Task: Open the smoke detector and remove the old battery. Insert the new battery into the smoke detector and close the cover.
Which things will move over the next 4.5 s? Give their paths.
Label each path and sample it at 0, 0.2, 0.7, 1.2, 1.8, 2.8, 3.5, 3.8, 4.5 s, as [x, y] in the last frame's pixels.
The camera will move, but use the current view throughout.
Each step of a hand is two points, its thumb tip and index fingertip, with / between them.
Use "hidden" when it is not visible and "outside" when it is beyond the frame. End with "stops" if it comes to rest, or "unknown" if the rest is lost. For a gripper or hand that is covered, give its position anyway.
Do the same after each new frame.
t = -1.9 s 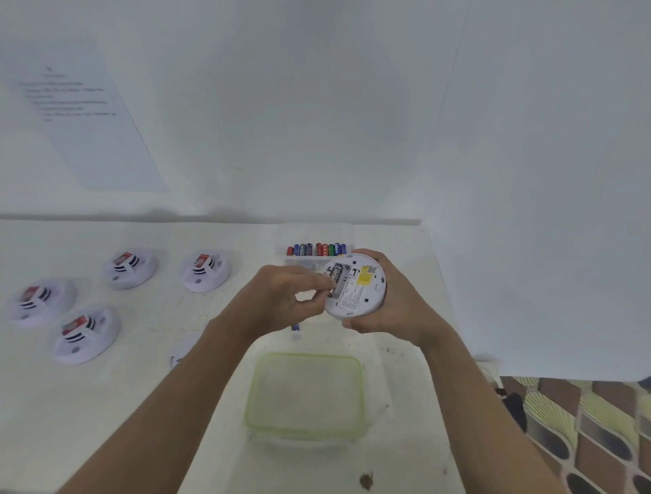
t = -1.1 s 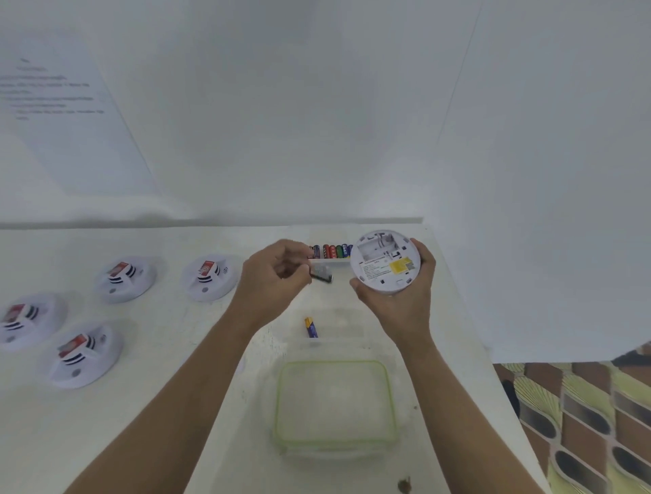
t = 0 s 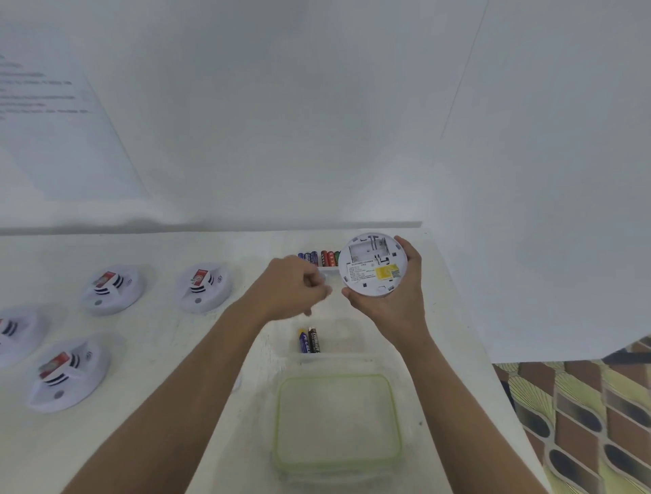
white round smoke detector: [372, 265] [373, 250] [379, 237] [379, 240] [369, 252] [357, 249] stops
red AA battery: [323, 259] [323, 259] [327, 256] [333, 239] [342, 209] [350, 235] hidden hidden hidden
left hand: [327, 288]/[317, 297] [322, 246]/[325, 250] [328, 262]/[325, 247] [329, 260]/[327, 250] [341, 201]/[343, 194] [351, 223]/[346, 212] [362, 231]/[369, 223] [367, 229]/[367, 221] [369, 226]/[352, 205]
right hand: [344, 294]/[390, 242] [345, 277]/[390, 232] [351, 260]/[393, 219] [350, 262]/[396, 224] [344, 286]/[379, 234] [331, 282]/[366, 226] [330, 279]/[366, 224] [323, 272]/[365, 223] [327, 274]/[367, 224]

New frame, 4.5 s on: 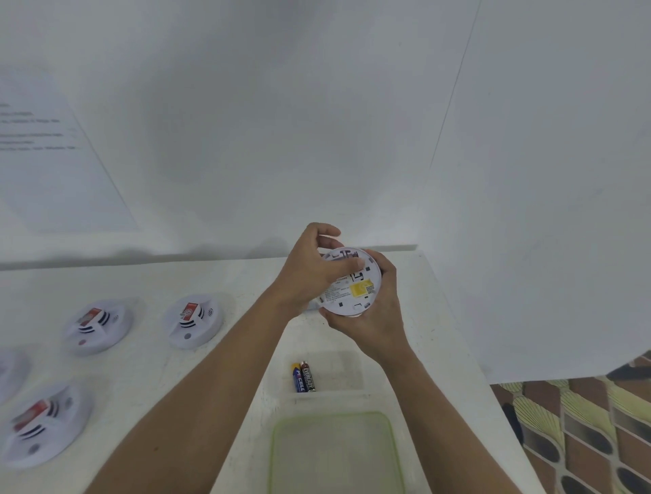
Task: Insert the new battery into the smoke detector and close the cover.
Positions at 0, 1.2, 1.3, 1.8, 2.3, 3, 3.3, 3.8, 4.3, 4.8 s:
white round smoke detector: [349, 282] [351, 280] [351, 280] [363, 279] [377, 272] [376, 272] [372, 279] [366, 280] [358, 280] [352, 285]
red AA battery: hidden hidden hidden [359, 271] [375, 263] [373, 263] [369, 270] [362, 271] [354, 272] [349, 275]
red-orange AA battery: [327, 288] [327, 288] [327, 288] [327, 288] [328, 276] [331, 257] [332, 247] [351, 261] [351, 263] [346, 266]
left hand: [363, 258]/[344, 236] [361, 260]/[349, 249] [362, 261]/[350, 249] [327, 250]/[328, 248] [329, 284]/[322, 283] [328, 261]/[336, 253] [330, 246]/[335, 241] [343, 260]/[345, 255] [342, 267]/[338, 263] [337, 268]/[343, 251]
right hand: [321, 308]/[361, 255] [325, 308]/[363, 253] [327, 308]/[364, 254] [336, 307]/[376, 256] [350, 296]/[395, 252] [349, 293]/[390, 250] [344, 302]/[386, 257] [338, 304]/[379, 255] [333, 309]/[371, 254] [329, 314]/[365, 258]

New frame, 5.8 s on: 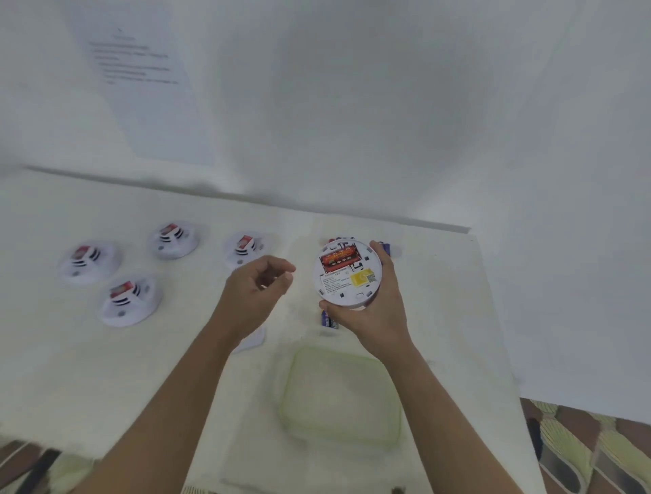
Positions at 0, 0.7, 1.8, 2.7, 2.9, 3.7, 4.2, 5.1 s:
white round smoke detector: [347, 272] [264, 285] [227, 296] [237, 290] [231, 297] [226, 294] [221, 296] [216, 279]
red AA battery: [342, 263] [259, 277] [217, 288] [224, 294] [220, 310] hidden hidden hidden
red-orange AA battery: [339, 256] [246, 270] [198, 290] [203, 298] hidden hidden hidden hidden
white plastic cover plate: [251, 338] [226, 334] [196, 280] [198, 280] [205, 279] [220, 289] [216, 291] hidden
left hand: [287, 276]/[294, 273] [228, 356]/[231, 309] [191, 297]/[196, 265] [200, 294]/[195, 262] [201, 300]/[203, 259] [220, 310]/[221, 263] [210, 312]/[222, 265] [178, 268]/[192, 239]
right hand: [324, 311]/[360, 249] [240, 326]/[281, 261] [215, 339]/[240, 267] [222, 330]/[247, 262] [222, 340]/[237, 265] [228, 339]/[245, 264] [219, 337]/[243, 264] [245, 279]/[249, 259]

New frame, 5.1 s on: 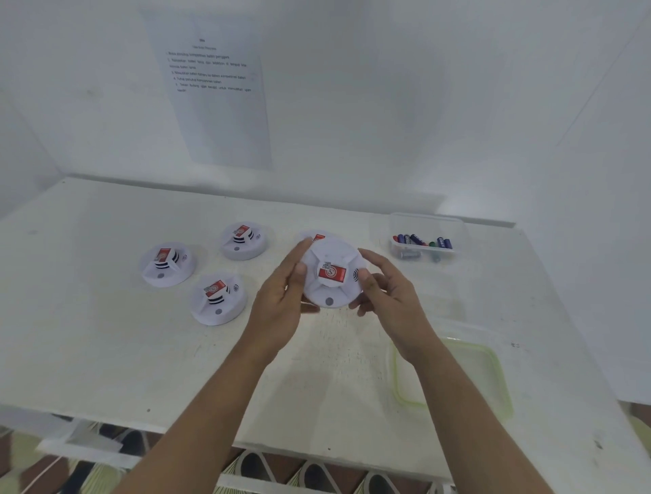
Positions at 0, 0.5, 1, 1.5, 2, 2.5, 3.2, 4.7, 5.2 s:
white round smoke detector: [333, 272] [326, 275] [327, 280] [328, 280] [327, 283] [320, 305] [293, 306] [312, 300] [310, 299]
left hand: [304, 262]/[311, 235] [322, 302]/[311, 242] [322, 307]/[310, 249] [323, 308]/[312, 249] [326, 307]/[312, 252] [314, 320]/[303, 277] [282, 323]/[270, 277] [301, 317]/[289, 270] [299, 310]/[293, 274]
right hand: [359, 271]/[354, 253] [352, 279]/[352, 254] [351, 285]/[355, 258] [353, 284]/[357, 257] [352, 286]/[354, 259] [329, 317]/[341, 278] [298, 320]/[312, 282] [318, 315]/[331, 276] [319, 312]/[323, 281]

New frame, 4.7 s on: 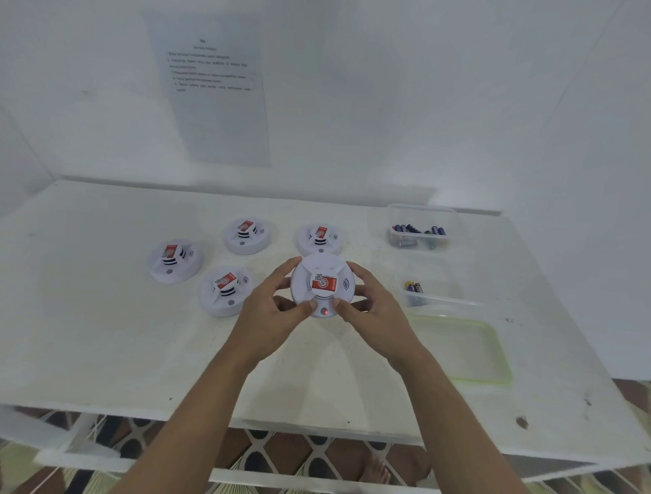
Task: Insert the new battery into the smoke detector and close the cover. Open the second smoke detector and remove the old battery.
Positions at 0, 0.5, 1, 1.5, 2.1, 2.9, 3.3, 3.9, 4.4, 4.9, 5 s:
white round smoke detector: [323, 285] [319, 286] [321, 297] [323, 303] stops
white round smoke detector: [319, 239] [319, 239] [319, 239] [318, 237] [318, 241] [334, 225] [322, 246] [322, 258] [321, 266] stops
white plastic cover plate: hidden hidden hidden hidden hidden [325, 224] [319, 241] [319, 255] [317, 263] stops
left hand: [315, 300]/[301, 257] [310, 297]/[302, 263] [319, 302]/[310, 279] [295, 264]/[294, 249] [298, 263]/[289, 256] [293, 242]/[299, 236] [296, 240]/[306, 239] [313, 272]/[304, 232] [316, 282]/[309, 245] stops
right hand: [332, 297]/[342, 261] [330, 297]/[331, 268] [329, 302]/[333, 293] [317, 251]/[322, 225] [319, 262]/[314, 226] [315, 241]/[339, 206] [319, 281]/[322, 223] [327, 295]/[317, 235] [328, 302]/[312, 242] [326, 298]/[310, 244] [325, 297]/[311, 243]

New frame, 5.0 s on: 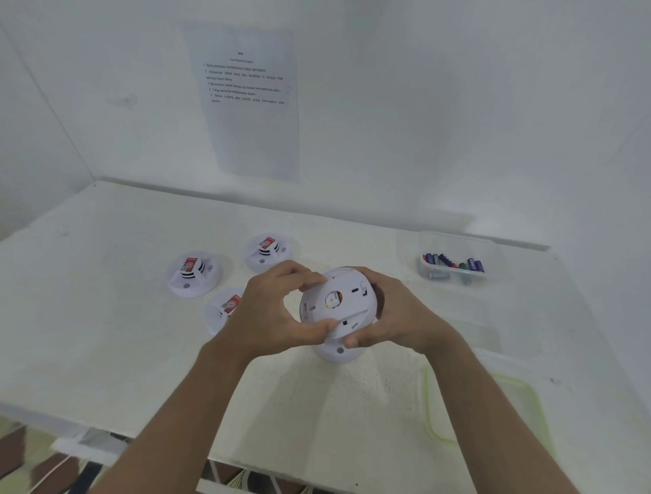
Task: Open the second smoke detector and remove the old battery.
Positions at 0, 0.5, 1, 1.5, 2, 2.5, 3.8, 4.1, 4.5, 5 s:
white round smoke detector: [340, 304] [337, 307] [337, 322] [414, 313] [482, 330] [502, 369] [515, 373] [520, 360] stops
white plastic cover plate: [334, 299] [332, 304] [329, 319] [362, 335] [382, 403] [411, 416] hidden hidden hidden [430, 418]
left hand: [337, 324]/[327, 282] [335, 327]/[321, 286] [330, 340]/[323, 294] [358, 351]/[346, 311] [389, 424]/[356, 385] [410, 397]/[380, 367] [489, 350]/[485, 353] [496, 352]/[466, 316] [491, 345]/[502, 338] [488, 327]/[499, 337]
right hand: [343, 340]/[332, 276] [340, 342]/[332, 276] [338, 363]/[337, 290] [391, 351]/[415, 284] [462, 370]/[480, 300] [490, 419]/[490, 331] [521, 329]/[500, 323] [531, 346]/[505, 312] [523, 418]/[511, 313] [515, 410]/[508, 315]

